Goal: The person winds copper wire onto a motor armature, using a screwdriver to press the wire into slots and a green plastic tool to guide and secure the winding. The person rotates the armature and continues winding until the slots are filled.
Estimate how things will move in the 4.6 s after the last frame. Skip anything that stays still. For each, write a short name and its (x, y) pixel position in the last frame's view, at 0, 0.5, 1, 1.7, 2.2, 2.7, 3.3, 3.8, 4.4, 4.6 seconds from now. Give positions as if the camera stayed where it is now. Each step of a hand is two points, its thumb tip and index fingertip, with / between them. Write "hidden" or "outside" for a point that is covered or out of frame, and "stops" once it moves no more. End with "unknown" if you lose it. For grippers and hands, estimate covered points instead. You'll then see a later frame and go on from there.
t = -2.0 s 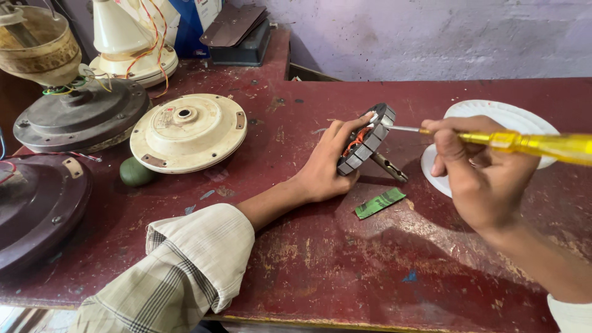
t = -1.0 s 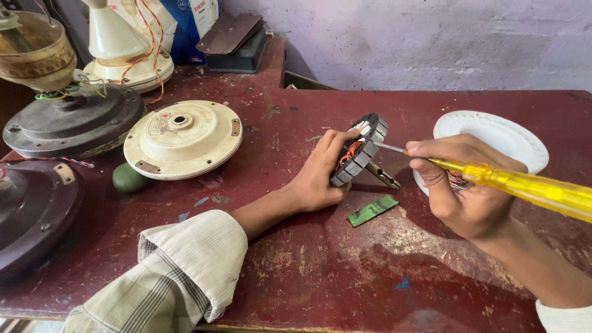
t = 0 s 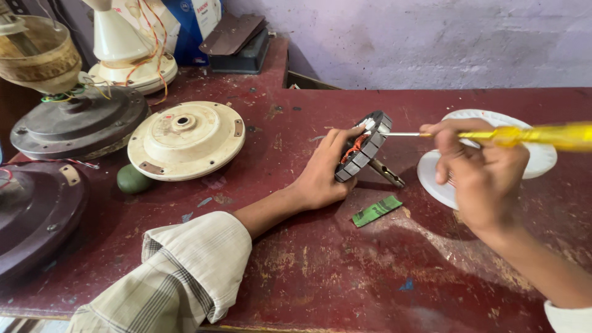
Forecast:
yellow-handled screwdriver: (506, 136) (497, 151) (483, 172) (504, 133) (511, 121) (514, 112) (502, 137) (489, 152) (490, 160) (527, 169)
right hand: (446, 127)/(434, 135) (436, 143)/(430, 143) (423, 157)/(414, 157) (443, 124)/(436, 122) (451, 120)/(441, 122) (459, 117)/(446, 121) (442, 130)/(437, 128) (430, 144)/(429, 137) (440, 146)/(435, 141) (477, 154)/(468, 143)

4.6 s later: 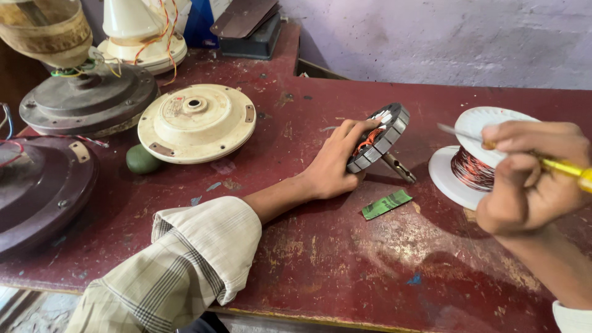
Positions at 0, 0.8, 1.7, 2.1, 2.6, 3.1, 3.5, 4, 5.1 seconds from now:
round metal motor armature with shaft and copper windings: (378, 139) (378, 134) (377, 133) (377, 132) (377, 133) (380, 131) (385, 131) (389, 126) (392, 123)
yellow-handled screwdriver: (560, 166) (369, 220) (373, 225) (378, 226) stops
flat green plastic tool: (386, 204) (386, 204) (379, 201) (383, 206) (415, 134) (416, 132) (423, 131) (435, 109) (440, 132)
left hand: (355, 173)/(377, 121) (353, 179)/(380, 116) (369, 163)/(375, 119) (360, 164)/(374, 119) (370, 172)/(373, 119) (380, 165)/(378, 98) (385, 161)/(405, 105) (396, 152)/(411, 93) (390, 150)/(409, 104)
right hand: (502, 150)/(492, 139) (392, 222)/(381, 205) (385, 206)/(370, 184) (391, 209)/(386, 196) (418, 144)/(401, 148) (425, 136)/(404, 155) (427, 135)/(406, 151) (416, 101)/(425, 87) (410, 120)/(413, 110)

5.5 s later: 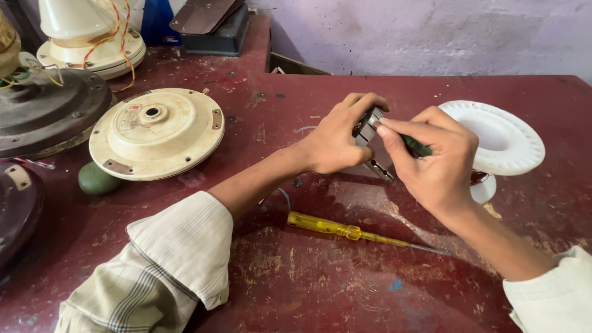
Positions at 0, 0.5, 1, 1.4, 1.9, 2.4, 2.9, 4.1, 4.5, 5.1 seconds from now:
right hand: (385, 131)/(388, 119) (388, 124)/(390, 112) (386, 128)/(389, 116) (390, 139)/(388, 131) (387, 177)/(377, 175) (393, 175)/(379, 172) (388, 169)/(374, 167) (409, 164)/(403, 160) (392, 175)/(385, 161) (401, 187)/(400, 167)

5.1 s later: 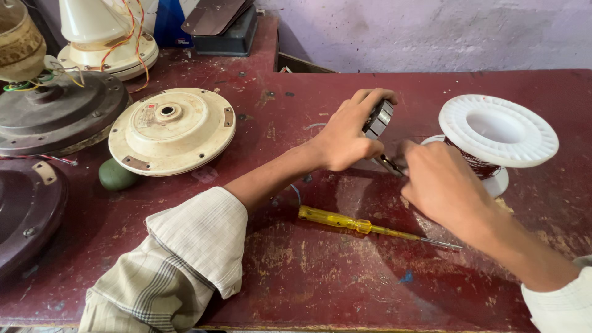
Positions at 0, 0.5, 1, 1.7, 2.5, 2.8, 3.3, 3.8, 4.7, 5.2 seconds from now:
round metal motor armature with shaft and copper windings: (376, 121) (377, 122) (377, 123) (377, 122) (375, 121) (374, 122) (376, 122) (375, 123) (352, 136) (330, 144)
left hand: (380, 153)/(391, 99) (379, 153)/(393, 98) (377, 153)/(392, 99) (378, 153)/(391, 99) (376, 151)/(390, 96) (375, 151)/(391, 99) (377, 153)/(391, 99) (374, 153)/(392, 99) (349, 123)/(374, 92) (323, 112)/(315, 109)
right hand: (410, 181)/(408, 161) (405, 164)/(390, 154) (404, 148)/(387, 134) (406, 161)/(388, 156) (410, 165)/(399, 160) (400, 159)/(387, 153) (405, 166)/(395, 160) (401, 160)/(390, 156) (387, 157)/(383, 147) (378, 135)/(381, 122)

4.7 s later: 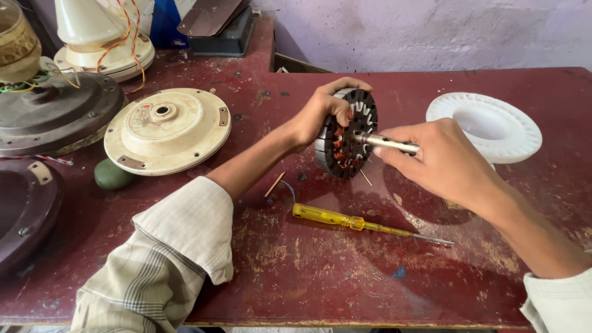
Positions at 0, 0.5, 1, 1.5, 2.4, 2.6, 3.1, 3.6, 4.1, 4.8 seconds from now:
round metal motor armature with shaft and copper windings: (348, 132) (327, 140) stops
flat green plastic tool: hidden (397, 133) (377, 165) (377, 161) (377, 170) (376, 170) (366, 165) (375, 163) (374, 163) (361, 166)
left hand: (345, 119)/(369, 88) (320, 109)/(312, 106) (312, 116)/(307, 112) stops
right hand: (383, 152)/(379, 142) (372, 130)/(375, 117) (366, 166)/(363, 162) (368, 166)/(363, 156) (367, 181)/(356, 171) (367, 179)/(356, 167) (364, 178)/(352, 167) (366, 178)/(354, 168) (366, 178)/(355, 167) (360, 184)/(348, 170)

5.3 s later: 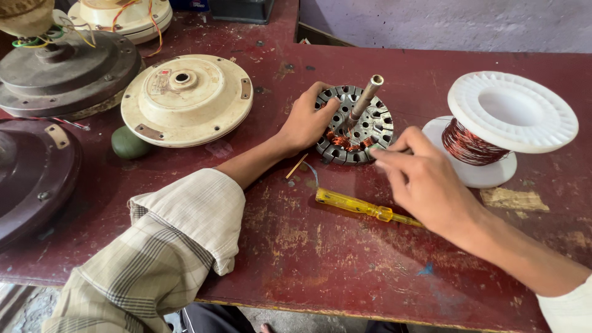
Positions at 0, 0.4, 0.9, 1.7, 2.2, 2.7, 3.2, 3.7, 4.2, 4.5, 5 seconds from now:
right hand: (389, 167)/(375, 154) (387, 169)/(374, 156) (389, 167)/(377, 152) (389, 169)/(377, 156) (388, 166)/(375, 152) (388, 169)/(377, 157) (390, 167)/(375, 154) (389, 170)/(373, 157) (393, 170)/(375, 160) (393, 171)/(374, 160) (379, 158)/(375, 149)

